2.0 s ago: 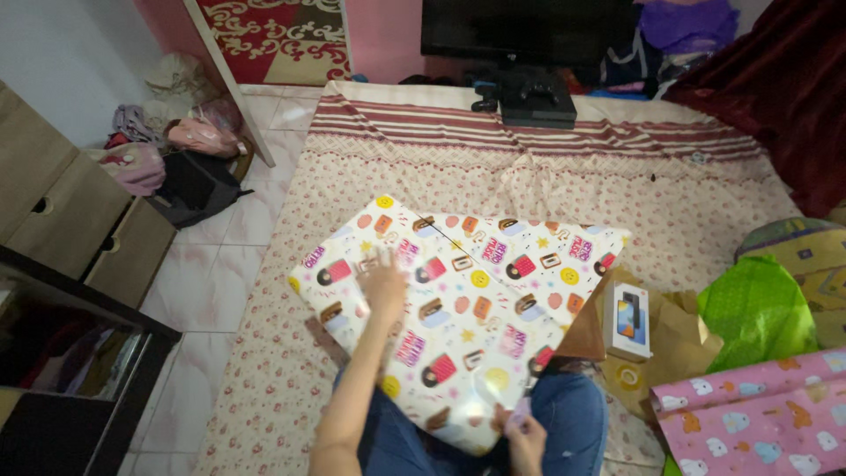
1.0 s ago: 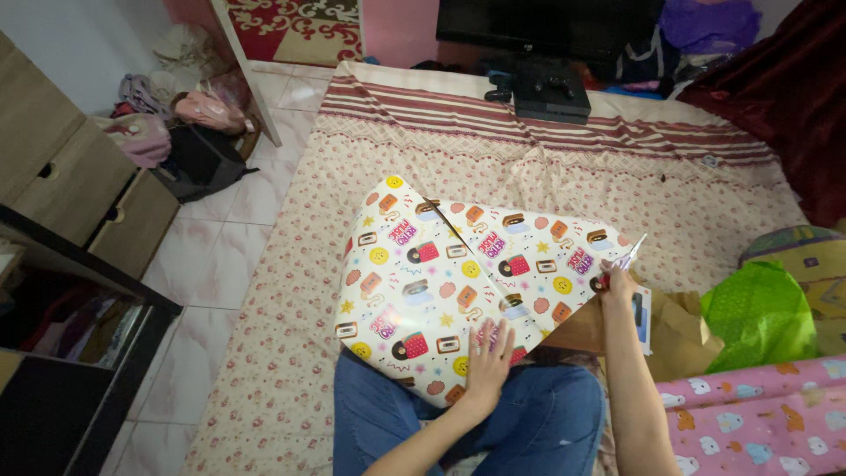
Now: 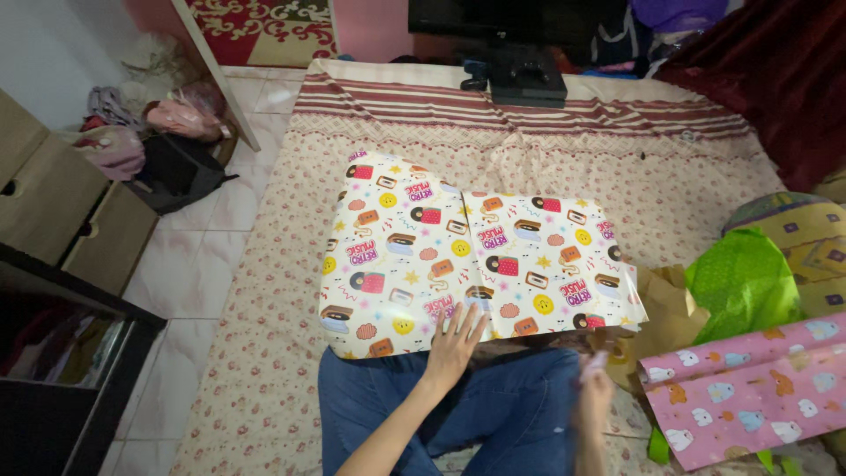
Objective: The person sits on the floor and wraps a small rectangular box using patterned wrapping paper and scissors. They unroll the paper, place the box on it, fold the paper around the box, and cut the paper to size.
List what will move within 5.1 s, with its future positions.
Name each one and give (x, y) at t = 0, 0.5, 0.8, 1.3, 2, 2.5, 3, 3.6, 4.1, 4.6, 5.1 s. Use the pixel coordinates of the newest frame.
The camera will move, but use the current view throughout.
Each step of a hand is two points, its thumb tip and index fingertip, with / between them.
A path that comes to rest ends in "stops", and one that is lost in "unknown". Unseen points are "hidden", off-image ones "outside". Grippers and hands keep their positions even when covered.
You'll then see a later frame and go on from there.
lilac-handled scissors: (594, 365) (501, 387) (501, 377) (499, 360) (496, 359) (494, 357) (492, 360) (490, 359) (493, 348) stops
right hand: (590, 357)/(581, 354) (517, 410)/(505, 425) (517, 395)/(505, 412) (510, 377)/(503, 394) (506, 376)/(502, 391) (503, 372)/(501, 389) (497, 372)/(498, 387) (498, 371)/(495, 389) (509, 356)/(496, 377) (498, 360)/(497, 372) (505, 347)/(495, 364)

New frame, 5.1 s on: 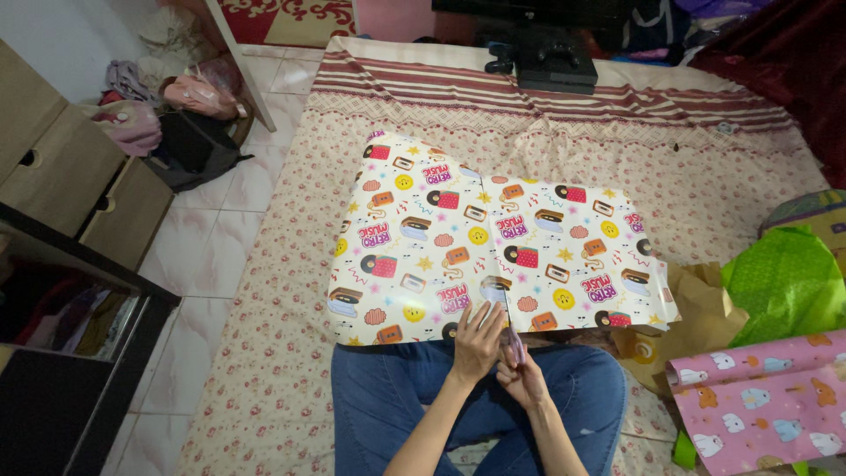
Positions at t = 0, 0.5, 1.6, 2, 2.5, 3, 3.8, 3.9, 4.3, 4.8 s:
lilac-handled scissors: (513, 337) (511, 334) (513, 329) (515, 326) (516, 327) (517, 323) (516, 321) stops
left hand: (497, 331)/(502, 311) (498, 329)/(502, 311) (501, 335)/(505, 318) (501, 342)/(506, 322) (504, 343)/(507, 326) (505, 346)/(508, 329) (503, 354)/(508, 334) (504, 355)/(508, 337) (503, 359)/(508, 341) (506, 362)/(509, 345)
right hand: (526, 341)/(514, 358) (520, 346)/(517, 356) (522, 331)/(515, 351) (525, 329)/(514, 348) (524, 327)/(512, 341) (522, 325)/(506, 326) (521, 322)/(503, 315) stops

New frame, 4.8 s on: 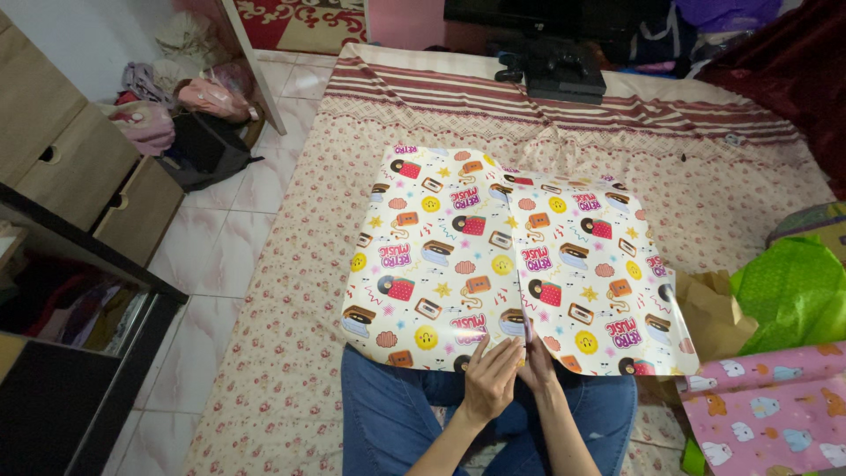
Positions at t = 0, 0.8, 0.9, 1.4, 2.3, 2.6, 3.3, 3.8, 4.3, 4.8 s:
retro music patterned wrapping paper sheet: (512, 264) (511, 267) (511, 267) (509, 266) (505, 270) (429, 266) (425, 247) (433, 242) (495, 178) (511, 229)
retro music patterned wrapping paper offcut: hidden hidden hidden hidden hidden (596, 273) (596, 273) (621, 271) (662, 214) (657, 202)
lilac-handled scissors: (527, 320) (529, 317) (529, 317) (527, 313) (525, 303) (520, 334) (695, 403) (717, 353) (741, 287) (679, 264)
left hand: (517, 363)/(521, 346) (517, 369)/(521, 352) (517, 369)/(521, 351) (514, 371)/(518, 353) (511, 381)/(516, 363) (500, 373)/(503, 357) (478, 349)/(487, 314) (464, 318)/(472, 293) (448, 213)/(458, 217) (368, 194)/(377, 193)
right hand: (532, 323)/(509, 316) (533, 318)/(510, 312) (531, 318)/(511, 311) (531, 315)/(511, 311) (526, 310)/(520, 314) (530, 345)/(519, 351) (668, 382)/(695, 386) (695, 321)/(700, 334) (719, 266)/(725, 276) (661, 267)/(665, 264)

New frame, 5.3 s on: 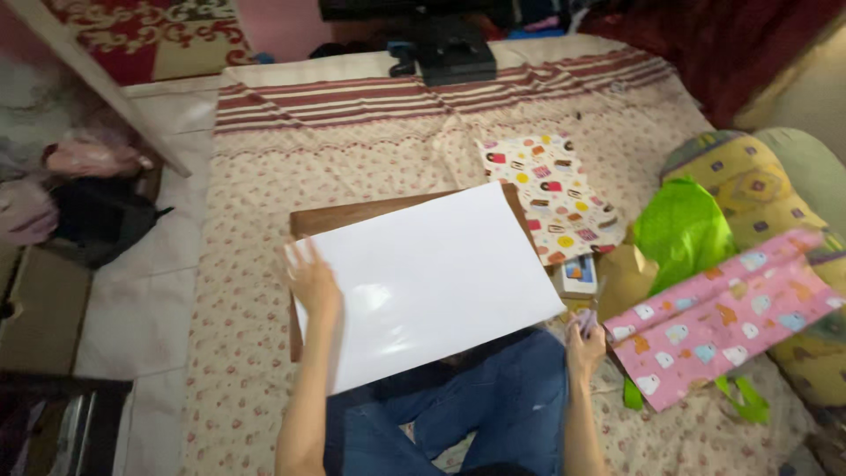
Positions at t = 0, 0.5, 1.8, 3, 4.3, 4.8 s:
retro music patterned wrapping paper sheet: (423, 282) (418, 288) (430, 281) (430, 281) (429, 258) (427, 252)
lilac-handled scissors: (591, 315) (564, 346) hidden hidden hidden hidden
white smartphone box: (576, 272) (576, 272) (577, 278) (383, 287) (384, 277) (384, 277)
left hand: (335, 268)/(315, 246) (458, 320)/(444, 285) (459, 311)/(446, 282) (352, 331)/(329, 310) (363, 289)/(358, 281) (394, 310)/(375, 292)
right hand: (571, 316)/(579, 325) (554, 349)/(566, 347) (581, 295)/(581, 283) (428, 313)/(442, 261) (425, 279)/(426, 270) (390, 217)/(390, 191)

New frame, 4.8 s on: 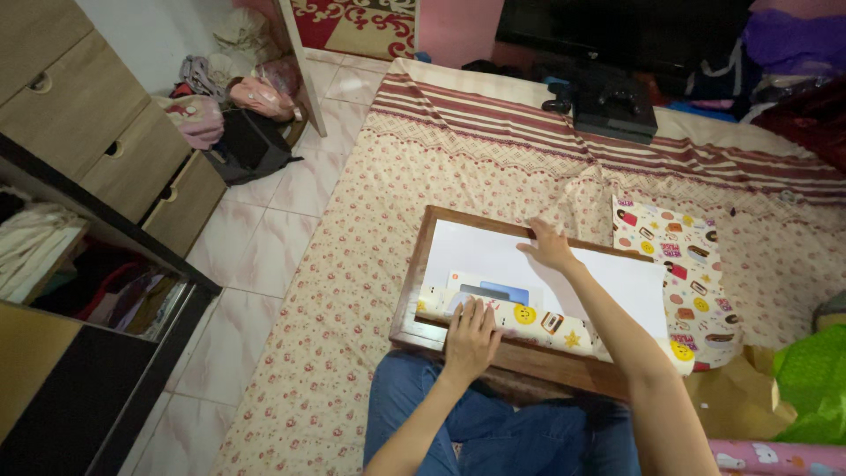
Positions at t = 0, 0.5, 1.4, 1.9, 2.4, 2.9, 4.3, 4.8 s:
retro music patterned wrapping paper sheet: (549, 291) (547, 300) (553, 321) (545, 313) (545, 313) (517, 322) (473, 304) (472, 299)
white smartphone box: (494, 291) (494, 291) (494, 291) (494, 291) (485, 302) (566, 281) (640, 288) (640, 288)
left hand: (499, 332)/(488, 308) (500, 335)/(490, 310) (502, 339)/(493, 313) (527, 378)/(523, 361) (418, 332)/(377, 325) (438, 348)/(426, 343) (427, 340)/(421, 335) (404, 322)/(402, 317)
right hand: (519, 244)/(528, 220) (527, 258)/(529, 245) (571, 274)/(555, 263) (604, 372)/(606, 353) (505, 355)/(508, 294) (577, 320)/(596, 282) (487, 331)/(480, 301) (456, 341)/(447, 314)

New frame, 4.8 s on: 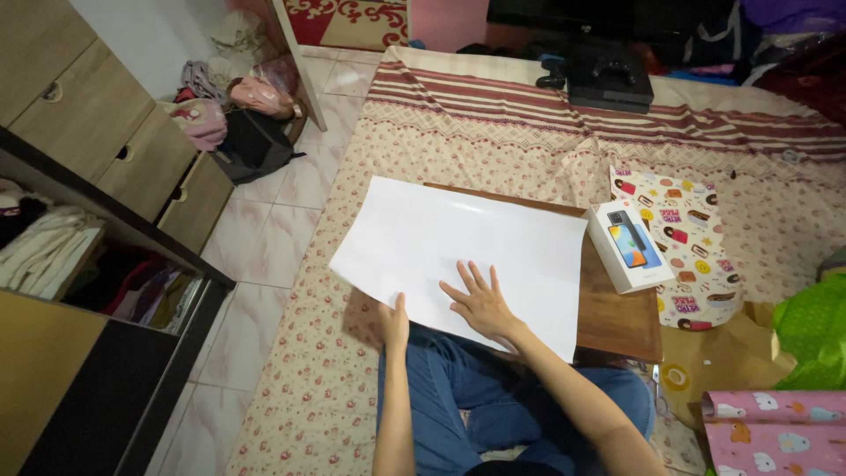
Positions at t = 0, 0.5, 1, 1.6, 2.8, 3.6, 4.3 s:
retro music patterned wrapping paper sheet: (463, 264) (489, 252) (511, 258) stops
left hand: (401, 293)/(399, 290) (457, 321)/(478, 298) (510, 326)/(507, 286) (494, 290)/(485, 256) (496, 291)/(485, 258) (496, 287)/(488, 257) (480, 261)/(470, 235)
right hand: (450, 307)/(441, 281) (509, 245)/(495, 235) (550, 268)/(559, 252) (561, 271)/(574, 257) (562, 273)/(572, 258) (565, 272)/(571, 253) (564, 279)/(560, 254)

